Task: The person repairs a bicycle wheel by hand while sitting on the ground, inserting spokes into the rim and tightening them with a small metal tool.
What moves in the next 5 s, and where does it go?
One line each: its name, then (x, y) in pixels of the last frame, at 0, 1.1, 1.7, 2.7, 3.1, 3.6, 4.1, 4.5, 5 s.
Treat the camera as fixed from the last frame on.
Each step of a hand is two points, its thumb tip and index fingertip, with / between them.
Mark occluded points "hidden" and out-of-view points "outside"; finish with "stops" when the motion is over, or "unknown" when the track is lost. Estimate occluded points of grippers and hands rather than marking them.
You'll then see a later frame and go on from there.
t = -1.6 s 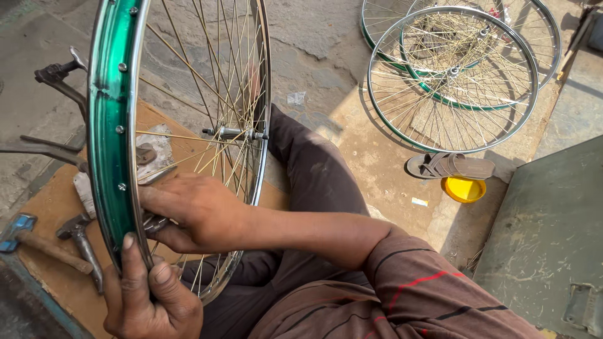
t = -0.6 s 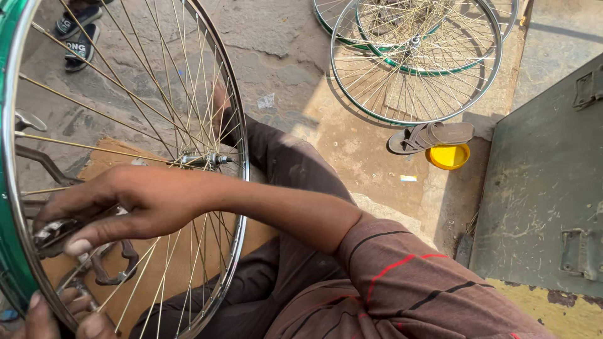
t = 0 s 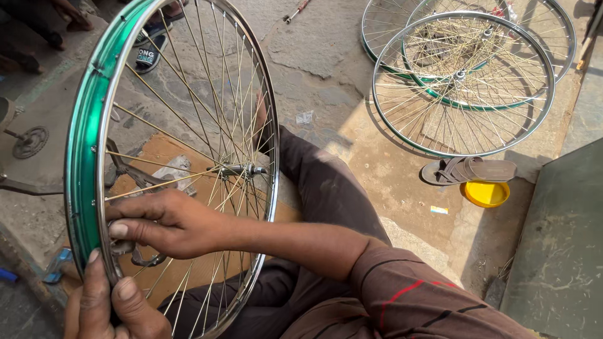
green-rimmed bicycle wheel: (179, 165) (198, 147) (168, 159) (156, 154) (149, 153) (148, 143) (130, 148) (174, 135) (179, 147)
small metal spoke wrench: (121, 245) (176, 230) (155, 224) (151, 228) (152, 228) (162, 235) (141, 213) (157, 216) (157, 213)
left hand: (122, 283)/(99, 262) (177, 280)/(154, 252) (147, 276)/(119, 248) (128, 276)/(105, 244) (141, 274)/(118, 243) (144, 275)/(119, 247) (129, 262)/(101, 237) (154, 252)/(132, 224) (165, 259)/(133, 231)
right hand: (124, 236)/(103, 222) (162, 247)/(142, 213) (155, 254)/(136, 242) (145, 220)/(132, 216) (135, 239)/(143, 221) (126, 239)/(120, 222) (116, 217)/(133, 204) (158, 234)/(142, 211) (161, 224)/(140, 196)

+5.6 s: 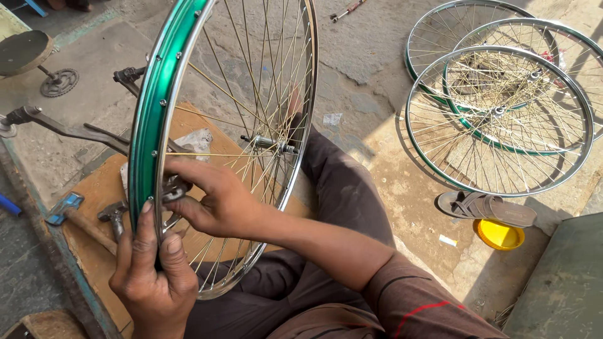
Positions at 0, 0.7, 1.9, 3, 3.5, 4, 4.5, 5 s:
green-rimmed bicycle wheel: (231, 132) (236, 131) (243, 131) (239, 139) (222, 138) (223, 131) (235, 126) (236, 125)
small metal spoke wrench: (173, 190) (185, 192) (187, 209) (169, 181) (165, 212) (172, 202) (193, 209) (190, 205)
left hand: (173, 225)/(151, 196) (179, 233)/(155, 201) (178, 240)/(160, 211) (162, 232)/(146, 196) (151, 262)/(135, 226) (152, 259)/(140, 228) (190, 244)/(169, 212) (190, 249)/(170, 219)
right hand: (168, 205)/(155, 168) (168, 194)/(183, 174) (185, 219)/(174, 215) (181, 196)/(166, 179) (173, 233)/(152, 209) (188, 229)/(161, 207) (188, 216)/(181, 192) (188, 227)/(187, 201)

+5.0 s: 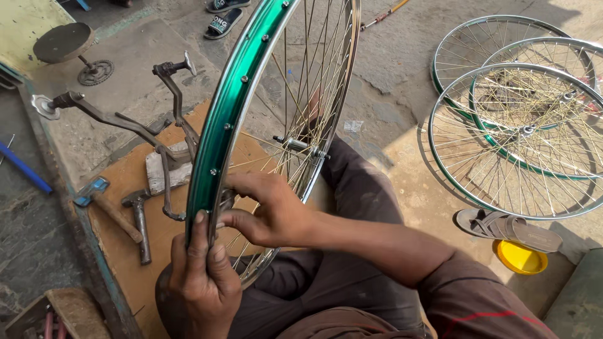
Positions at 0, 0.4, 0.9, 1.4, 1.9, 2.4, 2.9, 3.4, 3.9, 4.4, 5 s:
green-rimmed bicycle wheel: (275, 127) (287, 127) (281, 132) (282, 136) (297, 141) (294, 131) (280, 128) (284, 115) (296, 128) (296, 121) (298, 122)
small metal spoke wrench: (226, 200) (242, 170) (235, 178) (228, 192) (243, 213) (242, 205) (242, 198) (241, 190) (270, 143) (247, 177) (242, 191)
left hand: (222, 241)/(206, 211) (229, 232)/(207, 202) (226, 226)/(210, 191) (220, 233)/(208, 199) (228, 260)/(216, 230) (249, 234)/(237, 201) (245, 219)/(232, 185) (221, 238)/(210, 208) (239, 213)/(222, 178) (230, 215)/(221, 183) (226, 222)/(218, 190)
right hand: (222, 221)/(223, 195) (248, 175)/(236, 164) (232, 183)/(220, 177) (231, 197)/(214, 198) (242, 236)/(227, 224) (237, 209)/(222, 176) (240, 183)/(241, 163) (236, 208)/(214, 202) (259, 166)/(267, 131) (240, 189)/(228, 172) (238, 211)/(214, 187)

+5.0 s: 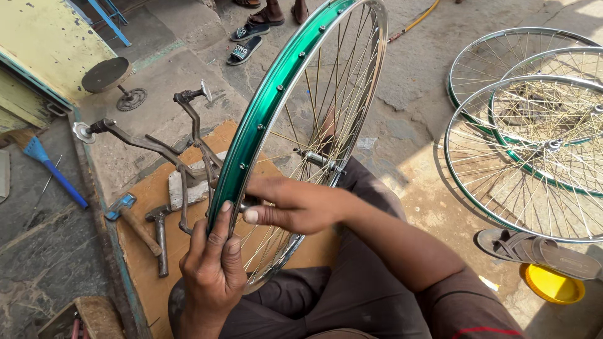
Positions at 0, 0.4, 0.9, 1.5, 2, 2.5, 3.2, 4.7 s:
green-rimmed bicycle wheel: (301, 137) (315, 138) (312, 143) (319, 142) (311, 132) (301, 144) (312, 144) (304, 144)
small metal spoke wrench: (248, 202) (273, 209) (264, 222) (280, 219) (274, 180) (261, 199) (270, 207) (264, 203)
left hand: (233, 233)/(226, 202) (256, 237)/(250, 206) (250, 252)/(243, 221) (256, 254)/(251, 223) (265, 235)/(245, 204) (254, 235)/(237, 201) (261, 244)/(253, 215) (263, 227)/(253, 196)
right hand: (244, 222)/(222, 199) (254, 207)/(254, 194) (257, 232)/(265, 215) (285, 241)/(304, 222) (270, 188)/(260, 175) (259, 195)/(251, 198) (272, 213)/(260, 198) (261, 201)/(256, 186)

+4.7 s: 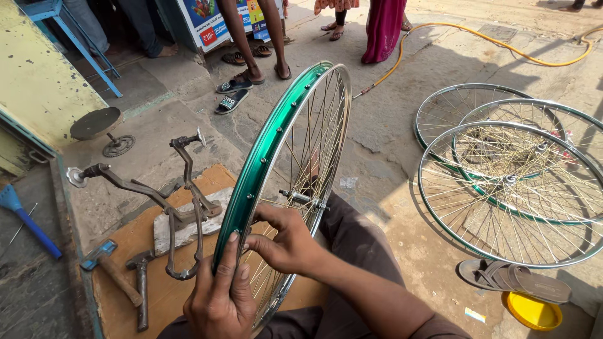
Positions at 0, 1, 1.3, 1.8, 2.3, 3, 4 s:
green-rimmed bicycle wheel: (286, 184) (285, 188) (270, 192) (254, 199) (264, 187) (263, 198) (252, 186)
small metal spoke wrench: (249, 240) (264, 219) (253, 234) (213, 248) (246, 243) (247, 249) hidden
left hand: (248, 264)/(239, 234) (239, 273)/(229, 243) (233, 274)/(221, 243) (202, 279)/(192, 251) (222, 273)/(211, 244) (224, 277)/(214, 247) (219, 274)/(200, 238)
right hand: (246, 239)/(241, 224) (255, 238)/(255, 208) (246, 251)/(243, 216) (206, 259)/(196, 249) (212, 245)/(215, 220) (248, 248)/(239, 247) (244, 198)/(237, 190)

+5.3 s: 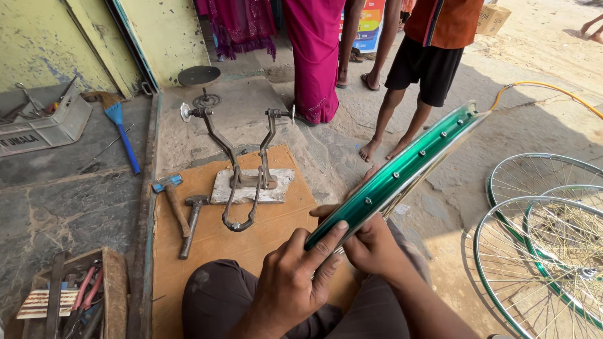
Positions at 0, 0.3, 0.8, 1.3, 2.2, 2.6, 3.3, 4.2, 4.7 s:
green-rimmed bicycle wheel: (391, 188) (391, 182) (391, 182) (387, 185) (382, 181) (381, 176) (377, 196) (390, 202) (380, 175)
small metal spoke wrench: hidden hidden hidden (338, 233) (342, 216) (327, 214) (322, 224) (341, 209) (352, 199)
left hand: (342, 259)/(346, 224) (332, 258)/(335, 222) (333, 257)/(335, 223) (324, 249)/(326, 218) (316, 232)/(316, 197) (314, 234)/(313, 202) (307, 237)/(309, 211) (311, 282)/(314, 253) (315, 241)/(320, 205)
right hand: (330, 229)/(324, 216) (337, 235)/(329, 204) (330, 226)/(337, 213) (331, 235)/(317, 221) (345, 215)/(340, 202) (327, 217)/(319, 207) (311, 227)/(317, 206) (344, 263)/(323, 242) (343, 215)/(346, 191)

